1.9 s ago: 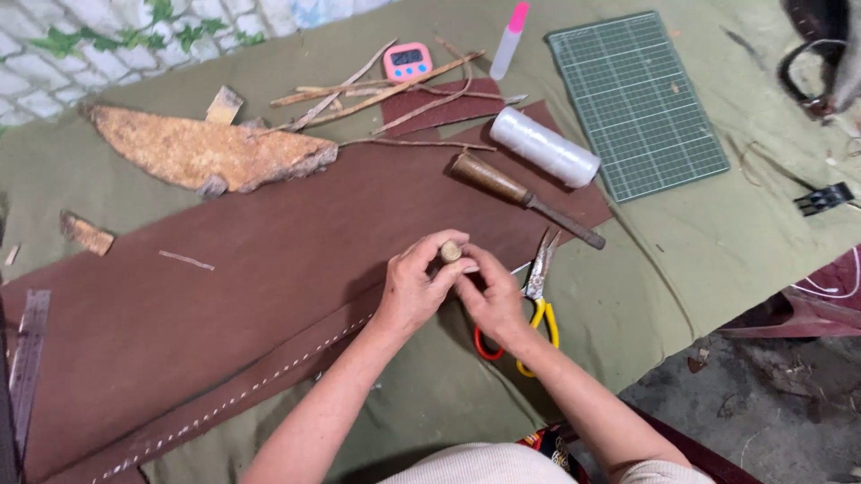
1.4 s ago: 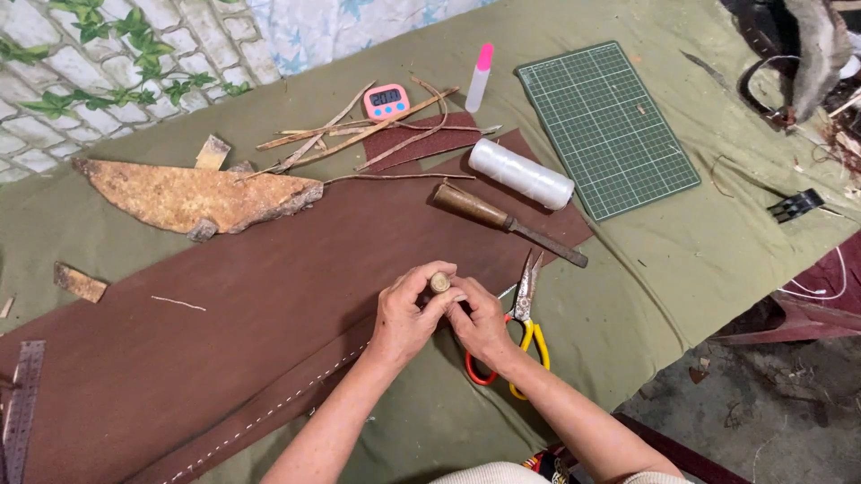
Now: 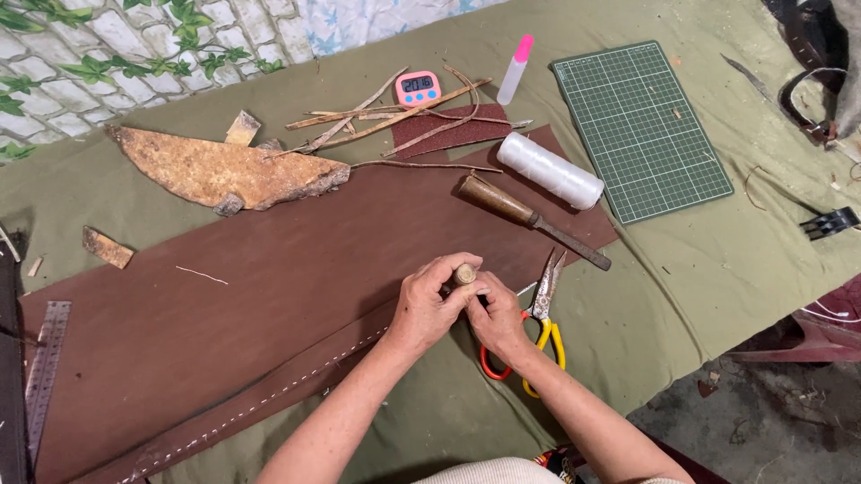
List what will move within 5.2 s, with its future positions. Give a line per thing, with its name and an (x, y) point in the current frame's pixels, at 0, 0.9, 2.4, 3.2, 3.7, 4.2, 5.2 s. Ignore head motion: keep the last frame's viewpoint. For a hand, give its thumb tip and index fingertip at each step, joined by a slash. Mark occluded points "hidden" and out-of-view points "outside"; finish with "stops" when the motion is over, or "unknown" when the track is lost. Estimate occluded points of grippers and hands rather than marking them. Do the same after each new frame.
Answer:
wooden-handled awl: (463, 276) (442, 299) (410, 321) stops
pink cartoon-cover notebook: hidden hidden outside (698, 361) (656, 318) (648, 310) (646, 310)
left hand: (483, 285)/(478, 261) (493, 292)/(469, 244) (540, 383)/(546, 374) (619, 383)/(637, 362) (584, 327)/(584, 331) (565, 326)/(566, 315) (563, 327)/(565, 315)
right hand: (464, 289)/(459, 281) (773, 360)/(788, 344) outside (792, 391)/(716, 362) (719, 387)/(719, 375) (716, 368)/(722, 370) (729, 365)/(750, 364)

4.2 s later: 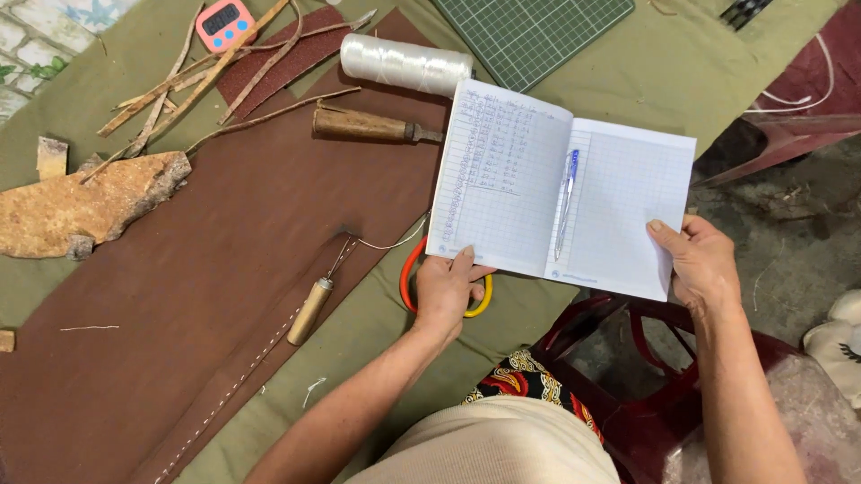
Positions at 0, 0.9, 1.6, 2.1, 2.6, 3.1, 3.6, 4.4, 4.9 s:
wooden-handled awl: (315, 301) (315, 301) (315, 301) (324, 289) (330, 283) (335, 305) (324, 309) (356, 316) (363, 194)
pink cartoon-cover notebook: (562, 192) (560, 193) (613, 214) (831, 406) hidden hidden hidden hidden hidden
left hand: (469, 248)/(474, 233) (469, 249)/(474, 233) (569, 381)/(592, 347) (319, 309)/(289, 294) (316, 283)/(313, 271) (331, 255)/(336, 241) stops
right hand: (652, 225)/(660, 223) (663, 217)/(688, 206) (737, 209)/(668, 221) outside unknown

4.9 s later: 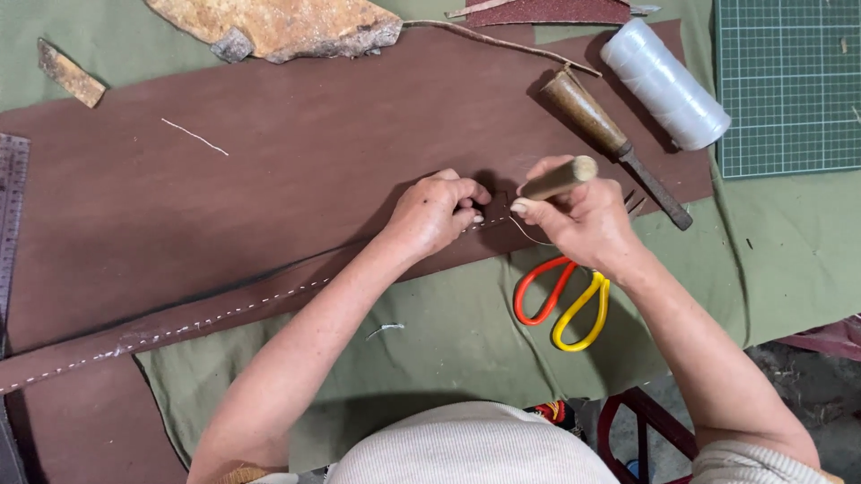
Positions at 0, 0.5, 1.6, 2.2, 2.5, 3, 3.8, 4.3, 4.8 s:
wooden-handled awl: (554, 181) (558, 193) hidden (540, 204) (549, 184) (537, 206) (602, 217) (596, 212) (592, 210)
metal chisel with thick brown handle: (620, 148) (620, 148) (607, 209) (643, 169) stops
left hand: (472, 216)/(483, 203) (565, 213)/(568, 173) (540, 208)/(536, 190) (535, 217)/(529, 193) (497, 215)/(501, 204) (498, 219)/(503, 203) stops
right hand: (520, 205)/(529, 180) (548, 189)/(560, 168) (596, 236)/(600, 176) (575, 207)/(540, 182) (559, 190)/(570, 158) (517, 221)/(516, 192) (601, 206)/(599, 202) (593, 200)/(590, 197) (563, 206)/(577, 191)

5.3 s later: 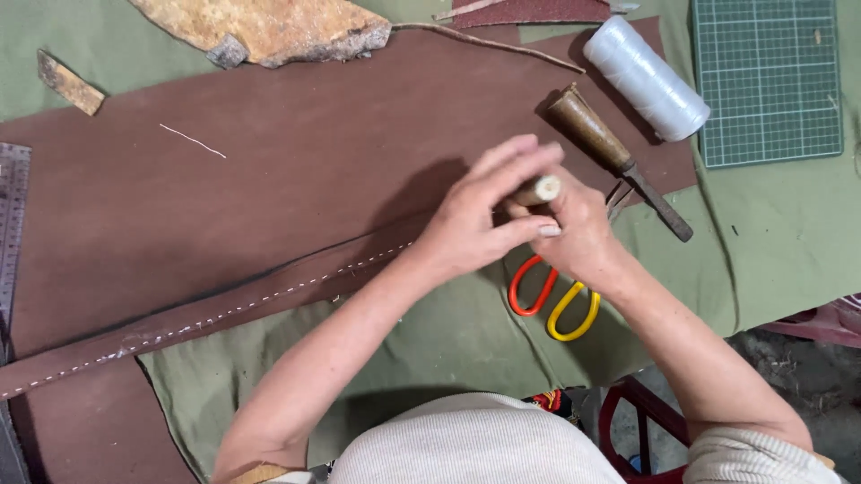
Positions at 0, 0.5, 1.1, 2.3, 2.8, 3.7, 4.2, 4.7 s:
wooden-handled awl: (534, 192) (536, 197) (524, 188) (540, 200) (588, 194) (600, 206) (576, 189) (574, 186)
metal chisel with thick brown handle: (623, 163) (615, 154) (821, 111) (613, 174) stops
left hand: (550, 228)/(546, 147) (544, 215)/(546, 182) (540, 212)/(536, 185) (477, 238)/(486, 211) (467, 244)/(484, 208) (467, 229)/(487, 206) stops
right hand: (512, 201)/(520, 184) (596, 166)/(619, 126) (681, 218)/(721, 151) (521, 212)/(541, 174) (609, 181)/(611, 188) (622, 187)/(617, 207) (587, 175)/(586, 180) (574, 176)/(584, 173)

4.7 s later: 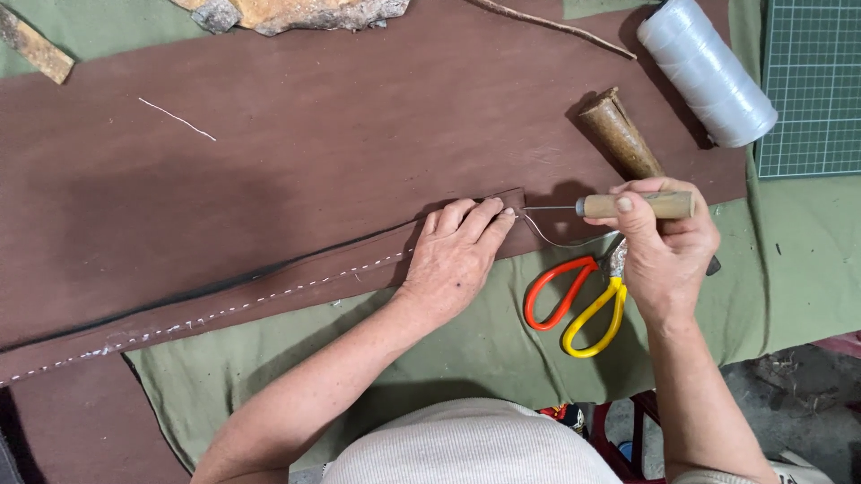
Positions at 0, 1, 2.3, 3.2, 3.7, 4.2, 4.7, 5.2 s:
wooden-handled awl: (616, 206) (582, 223) (568, 208) (599, 241) (603, 226) (615, 233) (554, 201) (603, 245)
left hand: (484, 235)/(508, 214) (571, 239)/(582, 198) (572, 232)/(568, 194) (474, 256)/(508, 206) (489, 254)/(511, 211) (489, 255)/(511, 213) (490, 250)/(512, 222) (477, 256)/(513, 211)
right hand: (618, 195)/(630, 191) (617, 181)/(653, 133) (601, 220)/(620, 153) (601, 261)/(624, 235) (593, 228)/(618, 206) (597, 247)/(627, 226) (508, 210)/(560, 178) (575, 263)/(561, 254)

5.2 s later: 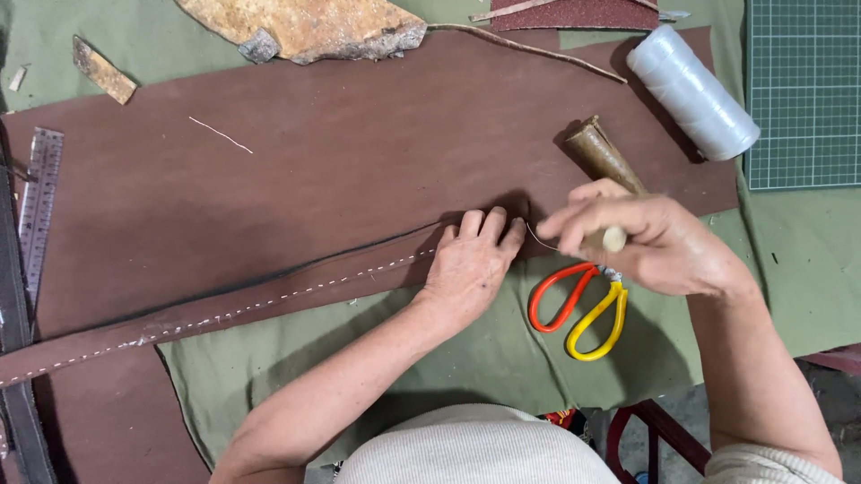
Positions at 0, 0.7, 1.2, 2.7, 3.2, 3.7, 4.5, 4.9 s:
wooden-handled awl: (596, 237) (600, 202) (593, 259) (562, 259) (646, 221) (617, 209) (605, 204) (600, 206)
left hand: (485, 260)/(518, 218) (507, 217)/(519, 208) (514, 218)/(520, 205) (515, 232)/(507, 222) (514, 233)/(511, 215) (507, 230)/(513, 209) stops
right hand: (572, 255)/(559, 245) (577, 218)/(605, 184) (617, 268)/(582, 286) (511, 246)/(529, 263) (752, 198)/(650, 204) (618, 193)/(616, 202) (604, 187)/(605, 198) (569, 191)/(580, 189)

